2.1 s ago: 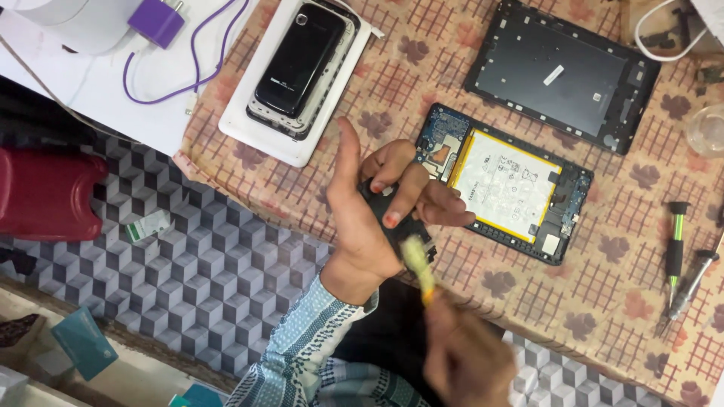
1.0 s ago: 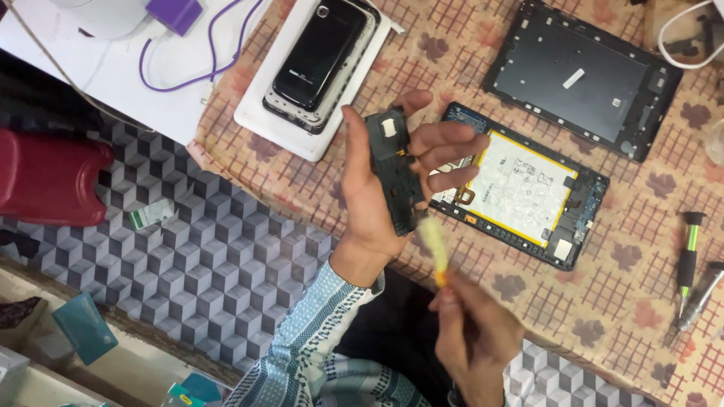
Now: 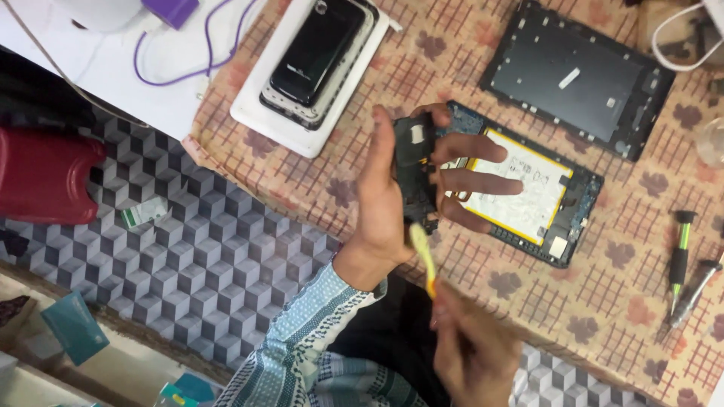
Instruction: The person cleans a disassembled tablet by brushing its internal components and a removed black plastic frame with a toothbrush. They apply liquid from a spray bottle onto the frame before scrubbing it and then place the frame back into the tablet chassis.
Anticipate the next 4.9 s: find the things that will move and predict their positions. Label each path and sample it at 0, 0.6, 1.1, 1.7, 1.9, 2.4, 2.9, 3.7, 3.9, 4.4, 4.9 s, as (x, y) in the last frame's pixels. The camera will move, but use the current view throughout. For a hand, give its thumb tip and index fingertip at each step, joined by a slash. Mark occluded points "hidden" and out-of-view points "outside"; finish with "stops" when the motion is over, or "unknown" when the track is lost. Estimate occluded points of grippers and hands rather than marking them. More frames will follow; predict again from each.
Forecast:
yellow and orange toothbrush: (431, 280) (440, 279) (448, 279) (452, 227) (444, 273) (475, 221) (472, 228) (449, 240) (436, 266) (434, 256) (448, 235)
narrow black plastic frame: (414, 173) (409, 178) (416, 184) (425, 195) (414, 187) (418, 204) (419, 213) (416, 232) (414, 233) (419, 235) (427, 232)
left hand: (371, 110)/(448, 130) (371, 114)/(443, 127) (370, 120)/(445, 134) (395, 138)/(461, 157) (382, 125)/(445, 140) (422, 157)/(435, 158) (398, 145)/(465, 158) (406, 157)/(444, 192) (397, 156)/(450, 186) (396, 160)/(479, 158) (402, 164)/(495, 174)
right hand: (444, 292)/(444, 270) (448, 301)/(449, 280) (452, 306)/(454, 283) (463, 264)/(463, 238) (453, 295)/(454, 273) (441, 247)/(465, 224) (435, 254)/(453, 225) (460, 271)/(473, 238) (446, 282)/(449, 257) (447, 284)/(445, 257) (450, 274)/(452, 250)

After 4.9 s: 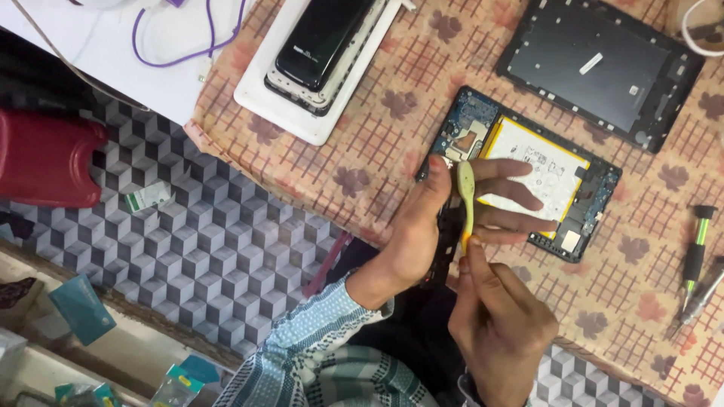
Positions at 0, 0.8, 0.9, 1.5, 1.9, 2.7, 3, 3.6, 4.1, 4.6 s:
yellow and orange toothbrush: (467, 232) (458, 269) (470, 263) (475, 260) (459, 272) (467, 249) (440, 285) (441, 289) (452, 269) (468, 256)
narrow black plastic frame: (448, 230) (449, 232) (453, 231) (447, 231) (441, 225) (459, 228) (450, 216) (437, 214) (445, 223) (453, 215)
left hand: (428, 157)/(522, 171) (440, 155)/(531, 179) (438, 154)/(529, 177) (443, 162)/(529, 173) (435, 152)/(522, 167) (429, 184)/(526, 161) (409, 150)/(503, 166) (400, 138)/(435, 191) (414, 139)/(445, 195) (443, 152)/(486, 170)
right hand: (467, 272)/(471, 247) (464, 291)/(471, 270) (466, 290)/(473, 269) (479, 285)/(486, 262) (464, 289)/(469, 266) (466, 277)/(476, 254) (444, 307)/(452, 282) (445, 307)/(451, 282) (455, 295)/(463, 274) (468, 288)/(476, 265)

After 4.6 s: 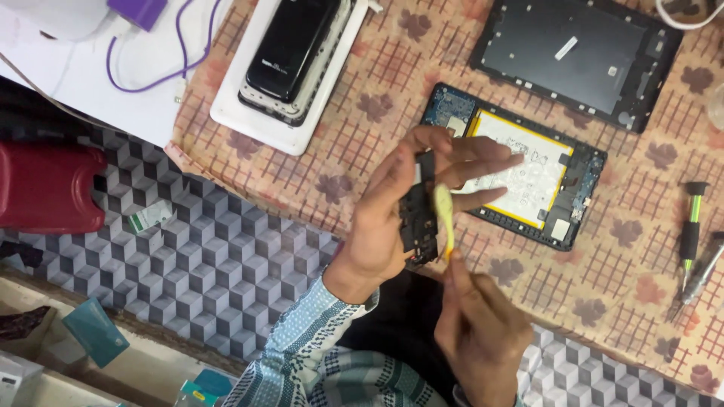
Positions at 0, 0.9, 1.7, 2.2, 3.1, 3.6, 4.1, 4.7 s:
yellow and orange toothbrush: (449, 248) (461, 231) (418, 282) (422, 257) (414, 290) (432, 293) (428, 276) (439, 273)
narrow black plastic frame: (419, 209) (430, 223) (409, 188) (423, 195) (396, 191) (399, 196) stops
left hand: (402, 146)/(449, 160) (430, 162)/(494, 172) (390, 114)/(439, 147) (402, 120)/(434, 172) (335, 99)/(385, 154) (342, 105)/(394, 158) (353, 102)/(396, 154) (353, 108)/(404, 158)
right hand: (452, 280)/(456, 255) (461, 266)/(464, 241) (423, 298)/(427, 276) (423, 281)/(427, 260) (424, 304)/(428, 286) (438, 308)/(444, 291) (431, 303)/(435, 278) (438, 298)/(441, 280)

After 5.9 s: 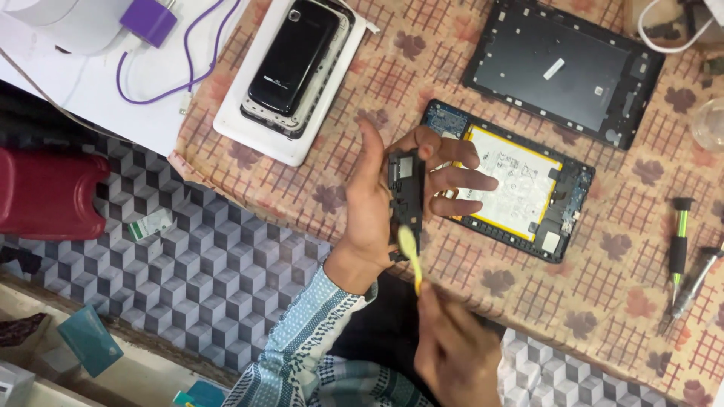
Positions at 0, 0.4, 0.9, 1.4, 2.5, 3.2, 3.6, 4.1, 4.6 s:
yellow and orange toothbrush: (417, 279) (445, 230) (436, 253) (423, 294) (438, 276) (452, 247) (433, 298) (496, 230) (507, 204)
narrow black plastic frame: (406, 203) (425, 220) (426, 226) (429, 210) (423, 221) (424, 233) (407, 209) (426, 220) (450, 227)
left hand: (358, 121)/(428, 173) (399, 147)/(480, 187) (399, 152)/(482, 196) (382, 137)/(464, 194) (408, 139)/(478, 179) (406, 144)/(487, 191) (371, 122)/(449, 172) (383, 151)/(452, 177) (417, 242)/(484, 193)
right hand: (427, 299)/(426, 274) (451, 268)/(452, 240) (443, 278)/(446, 249) (426, 311)/(428, 288) (442, 294)/(447, 276) (453, 277)/(455, 254) (440, 315)/(445, 297) (449, 261)/(472, 247) (475, 220)/(491, 203)

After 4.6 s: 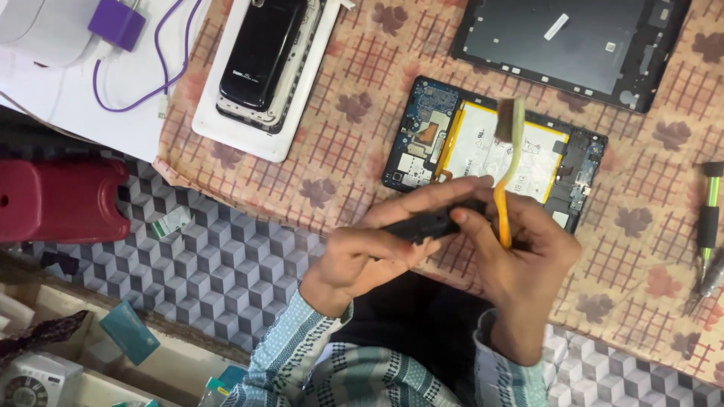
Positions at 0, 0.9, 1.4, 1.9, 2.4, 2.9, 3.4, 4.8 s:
yellow and orange toothbrush: (500, 190) (472, 213) (418, 267) (431, 233) (425, 224) (387, 288) (446, 235) (459, 255)
narrow black plastic frame: (436, 223) (427, 199) (412, 199) (379, 208) (376, 213) (375, 204) (385, 204) (410, 234)
left hand: (393, 246)/(470, 182) (392, 269)/(443, 141) (377, 276)/(434, 140) (288, 197)/(410, 144) (281, 179)/(416, 146) (263, 175)/(414, 137) (275, 170)/(419, 138) (303, 187)/(455, 164)
right hand: (466, 210)/(483, 190) (471, 246)/(464, 246) (439, 270)/(432, 268) (441, 261)/(435, 259) (438, 256)/(435, 253) (411, 295)/(409, 291) (447, 268)/(443, 254) (470, 266)/(461, 270)

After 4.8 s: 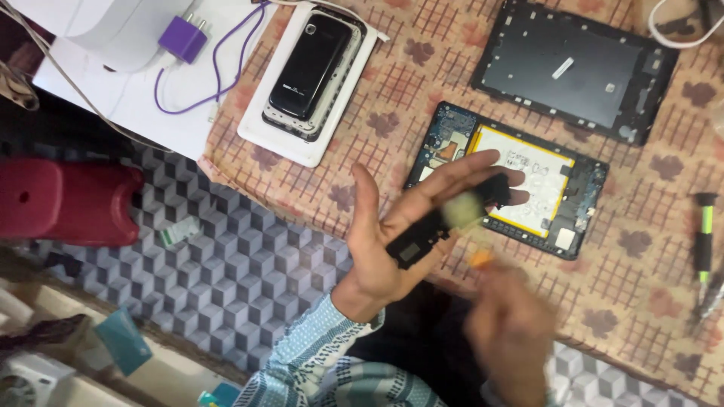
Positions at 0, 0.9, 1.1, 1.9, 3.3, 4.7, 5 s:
yellow and orange toothbrush: (480, 256) (425, 299) (482, 244) (627, 244) (720, 266) (641, 277) (611, 263)
narrow black plastic frame: (443, 222) (438, 204) (440, 221) (518, 220) (605, 249) (539, 295) (516, 254)
left hand: (352, 171)/(487, 164) (401, 236)/(475, 140) (394, 212)/(472, 163) (529, 229)/(535, 203) (538, 238)/(530, 227) (572, 271)/(573, 241) (526, 220)/(552, 213)
right hand: (490, 266)/(481, 270) (445, 308)/(446, 298) (487, 273)/(484, 272) (557, 260)/(591, 262) (683, 273)/(658, 258) (585, 263)/(573, 263) (609, 270)/(581, 271)

